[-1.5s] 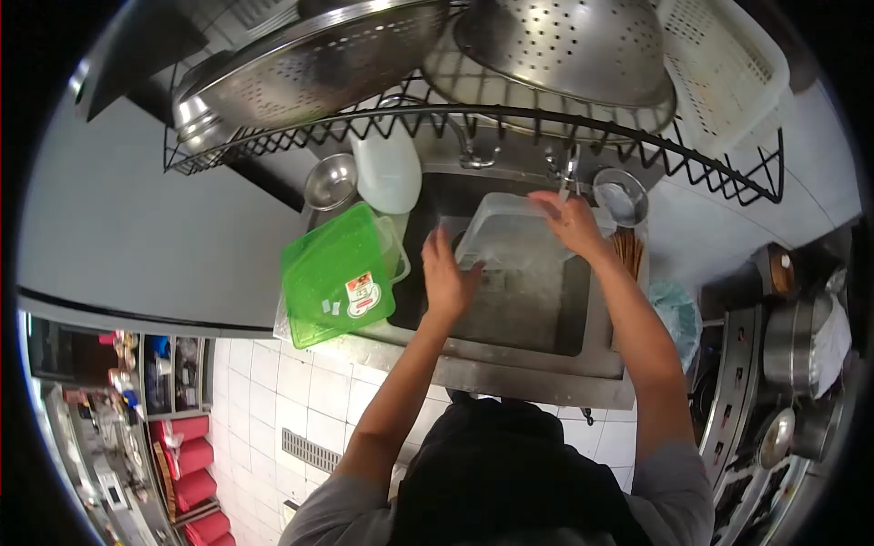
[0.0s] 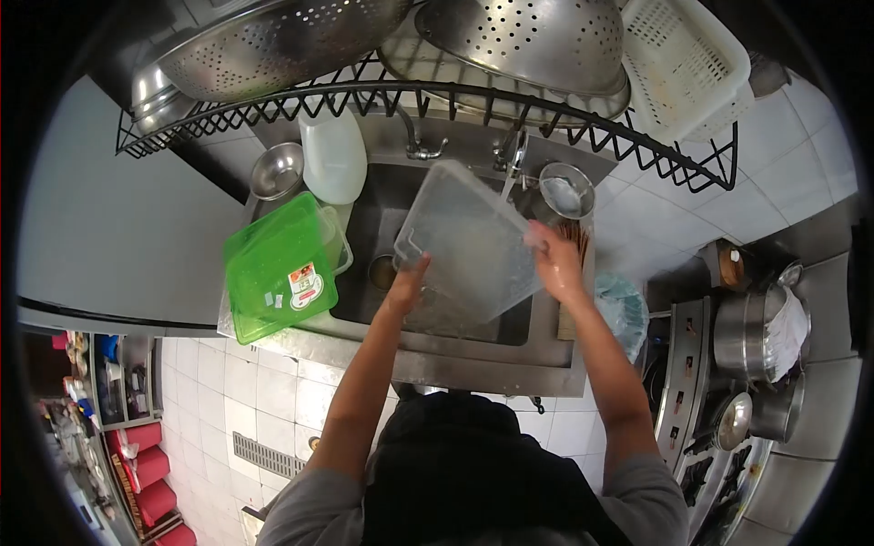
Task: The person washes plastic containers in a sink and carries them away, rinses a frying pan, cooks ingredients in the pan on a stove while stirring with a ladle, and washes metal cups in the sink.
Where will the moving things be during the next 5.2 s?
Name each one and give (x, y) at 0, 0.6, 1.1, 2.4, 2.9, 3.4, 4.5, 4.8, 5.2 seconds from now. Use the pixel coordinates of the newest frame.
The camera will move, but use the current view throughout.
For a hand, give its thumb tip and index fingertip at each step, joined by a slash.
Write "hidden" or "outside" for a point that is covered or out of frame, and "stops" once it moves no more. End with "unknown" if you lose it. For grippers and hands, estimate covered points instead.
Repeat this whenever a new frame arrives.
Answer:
clear square plastic container: (467, 243) (444, 213) (468, 214) (379, 218) (414, 235) (280, 318) (264, 376) (271, 374) (268, 386)
green plastic lid with sticker: (280, 268) (280, 268) (280, 268) (277, 261) (248, 285) (313, 337) (270, 370) (275, 371) (262, 385)
left hand: (427, 255)/(426, 261) (444, 213)/(453, 211) (489, 212)/(492, 212) (237, 282)/(236, 286) (199, 329)/(209, 319) (240, 363)/(240, 345) (235, 407)/(264, 400) (244, 409)/(266, 405) (236, 428)/(257, 429)
right hand: (534, 247)/(531, 223) (479, 181)/(467, 190) (522, 221)/(512, 193) (502, 268)/(474, 218) (520, 314)/(517, 280) (386, 358)/(370, 348) (306, 348)/(308, 339) (321, 349)/(325, 342) (310, 248)/(318, 242)

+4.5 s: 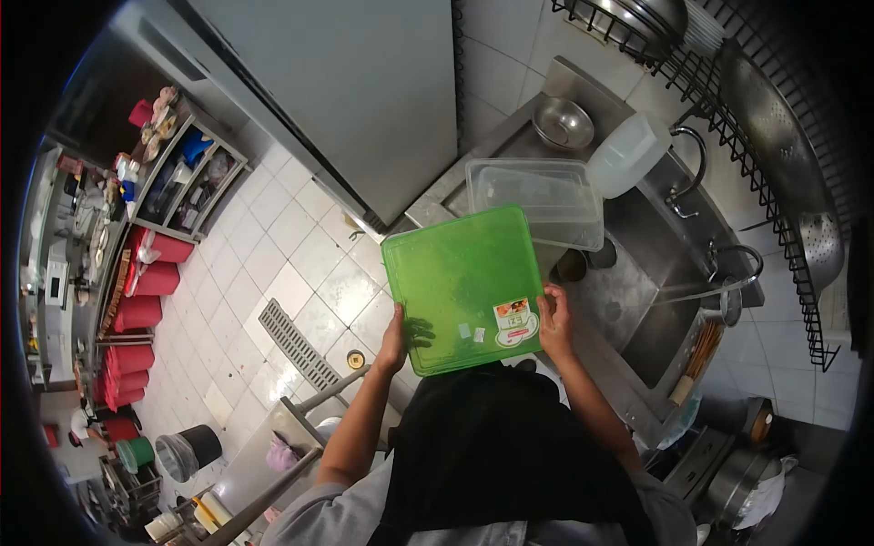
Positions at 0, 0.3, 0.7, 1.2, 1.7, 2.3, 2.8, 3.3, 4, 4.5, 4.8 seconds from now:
clear square plastic container: (462, 293) (465, 295) (439, 302) hidden hidden hidden hidden hidden hidden hidden hidden
green plastic lid with sticker: (466, 291) (464, 294) (435, 300) (405, 293) (389, 278) (384, 291) (405, 306) (430, 308) (499, 277) (494, 279) (482, 277)
clear rectangular plastic container: (535, 209) (535, 209) (535, 209) (535, 209) (535, 209) (535, 209) (536, 214) (539, 230) (506, 293) (453, 286) (464, 277)
clear rectangular plastic lid: (533, 194) (533, 194) (533, 194) (524, 192) (556, 176) (544, 213) (531, 210) (530, 223) (496, 285) (447, 280) (462, 272)
left hand: (393, 304)/(423, 312) (404, 310)/(421, 318) (372, 324)/(390, 336) (345, 316)/(368, 322) (331, 307)/(356, 311) (325, 324)/(352, 327) (348, 341)/(371, 341) (388, 353)/(404, 350) (461, 309)/(461, 303) (462, 318)/(467, 307) (437, 312)/(455, 303)
right hand: (541, 298)/(546, 292) (542, 305)/(547, 301) (601, 222)/(605, 222) (575, 200)/(598, 191) (609, 213)/(604, 199) (606, 202)/(606, 212) (586, 199)/(589, 217) (585, 241)/(580, 235) (547, 321)/(555, 295) (693, 279)/(688, 279) (618, 260)/(613, 257)

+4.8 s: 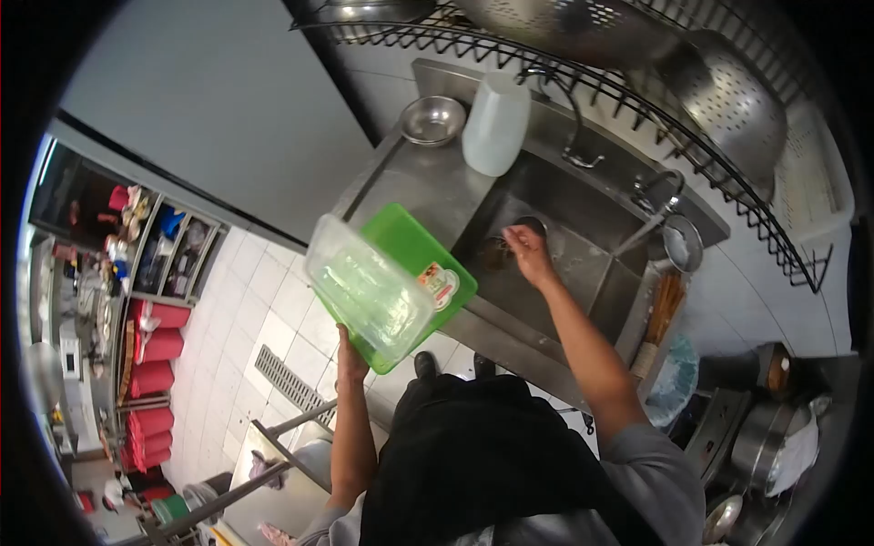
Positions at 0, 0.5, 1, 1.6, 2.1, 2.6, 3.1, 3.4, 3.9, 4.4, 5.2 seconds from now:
green plastic lid with sticker: (393, 287) (384, 286) (313, 309) (205, 340) (183, 400) (188, 422) (189, 461) (203, 469) (153, 470) (135, 479) (119, 483)
clear rectangular plastic container: (370, 289) (367, 282) (300, 309) (205, 340) (187, 408) (176, 423) (150, 385) (146, 379) (125, 414) (128, 469) (119, 481)
clear rectangular plastic lid: (369, 285) (365, 277) (294, 307) (198, 340) (179, 407) (175, 424) (151, 385) (146, 378) (126, 413) (126, 469) (118, 482)
left hand: (338, 325)/(361, 314) (333, 319)/(352, 310) (275, 358)/(293, 347) (201, 383)/(208, 368) (188, 435)/(192, 425) (195, 444)/(199, 440) (190, 462)/(195, 475) (203, 472)/(207, 482) (156, 477)/(160, 480) (138, 488)/(140, 487) (123, 491)/(124, 490)
right hand: (504, 234)/(503, 233) (530, 241)/(528, 239) (667, 231)/(661, 225) (500, 259)/(505, 258) (293, 280)/(304, 277) (172, 410)/(174, 400) (148, 371)/(147, 369) (143, 369)/(142, 366) (123, 406)/(124, 404) (123, 460)/(123, 458) (115, 475)/(115, 474)

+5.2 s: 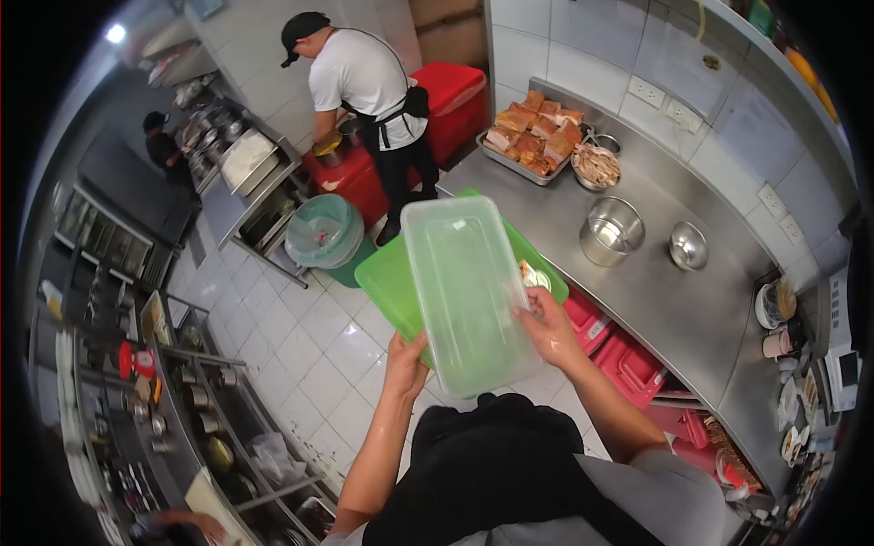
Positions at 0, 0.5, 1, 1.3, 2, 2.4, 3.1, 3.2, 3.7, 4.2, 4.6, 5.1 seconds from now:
green plastic lid with sticker: (457, 283) (384, 59) (408, 8) (414, 6) (434, 50) (467, 39) (524, 30) (529, 28) (538, 10) (572, 19) (585, 11) (617, 23)
clear rectangular plastic container: (471, 299) (503, 159) (469, 112) (451, 110) (447, 64) (465, 55) (544, 60) (550, 55) (545, 32) (574, 31) (588, 27) (622, 42)
clear rectangular plastic lid: (471, 295) (506, 158) (473, 111) (455, 110) (448, 64) (466, 55) (546, 60) (551, 55) (545, 32) (574, 30) (589, 27) (623, 42)
left hand: (426, 335)/(425, 318) (386, 102)/(391, 95) (403, 20)/(405, 16) (417, 19)/(411, 17) (412, 61)/(419, 62) (451, 52)/(457, 55) (518, 46)/(522, 52) (523, 44)/(526, 49) (525, 31)/(528, 32) (556, 35)/(559, 37) (572, 26)/(575, 27) (608, 35)/(611, 37)
right hand: (518, 311)/(519, 301) (536, 177)/(541, 180) (496, 114)/(498, 115) (469, 114)/(473, 115) (461, 72)/(462, 71) (472, 64)/(474, 62) (543, 61)/(547, 65) (551, 57)/(554, 60) (549, 35)/(552, 37) (572, 33)/(580, 36) (589, 28)/(593, 33) (620, 40)/(620, 44)

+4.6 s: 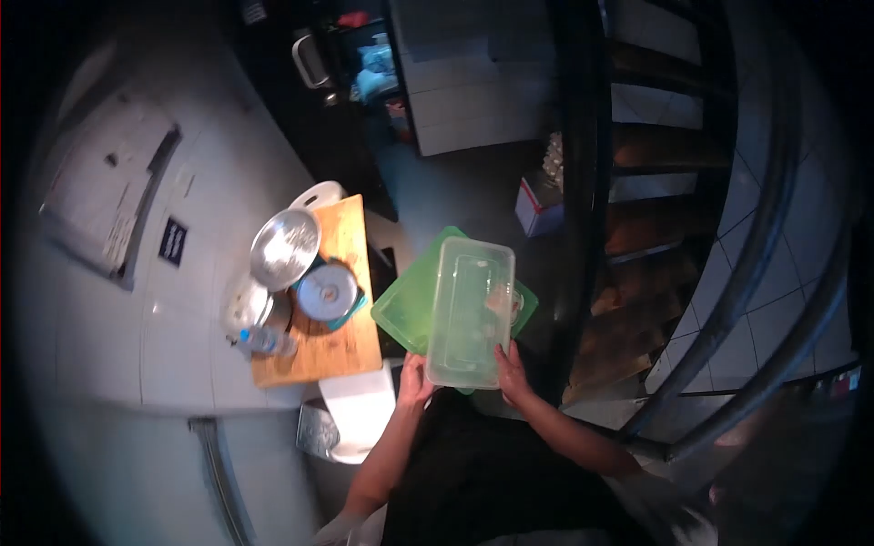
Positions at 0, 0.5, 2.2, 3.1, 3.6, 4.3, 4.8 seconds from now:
green plastic lid with sticker: (452, 310) (491, 152) (587, 125) hidden hidden hidden hidden
clear rectangular plastic container: (471, 315) (533, 211) hidden hidden hidden hidden hidden
clear rectangular plastic lid: (471, 313) (534, 209) hidden hidden hidden hidden hidden
left hand: (427, 359)/(427, 338) (475, 205)/(478, 195) (503, 227)/(503, 232) (556, 430)/(555, 423) outside/(553, 544) outside outside
right hand: (497, 345)/(502, 333) (545, 231)/(543, 236) (507, 256)/(513, 260) (422, 425)/(416, 416) (401, 480)/(398, 461) outside outside

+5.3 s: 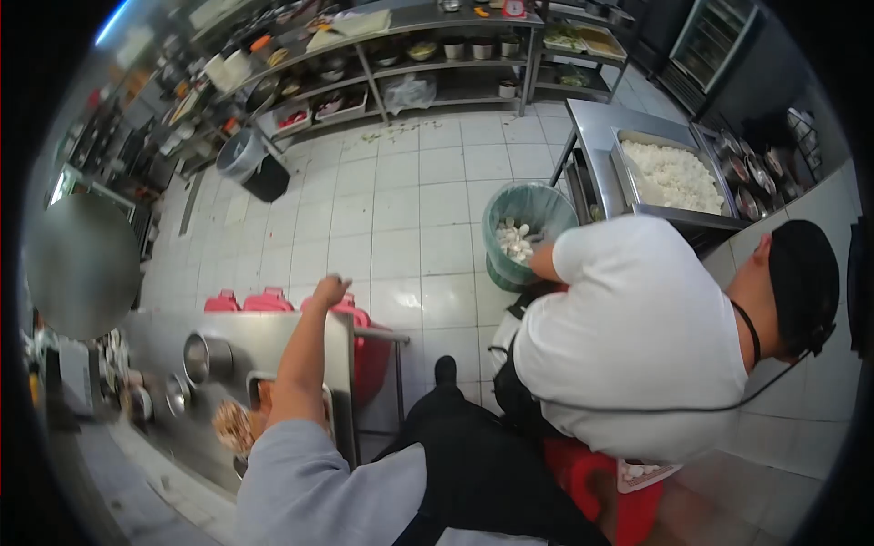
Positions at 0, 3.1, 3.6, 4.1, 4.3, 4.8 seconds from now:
left hand: (348, 288)/(343, 286) (186, 257)/(189, 259) (145, 226)/(147, 227) (145, 230)/(146, 232) (131, 192)/(132, 194) (140, 160)/(142, 161)
right hand: (599, 460)/(596, 461) (178, 159)/(182, 160) (209, 174)/(212, 175) (133, 127)/(137, 119) stops

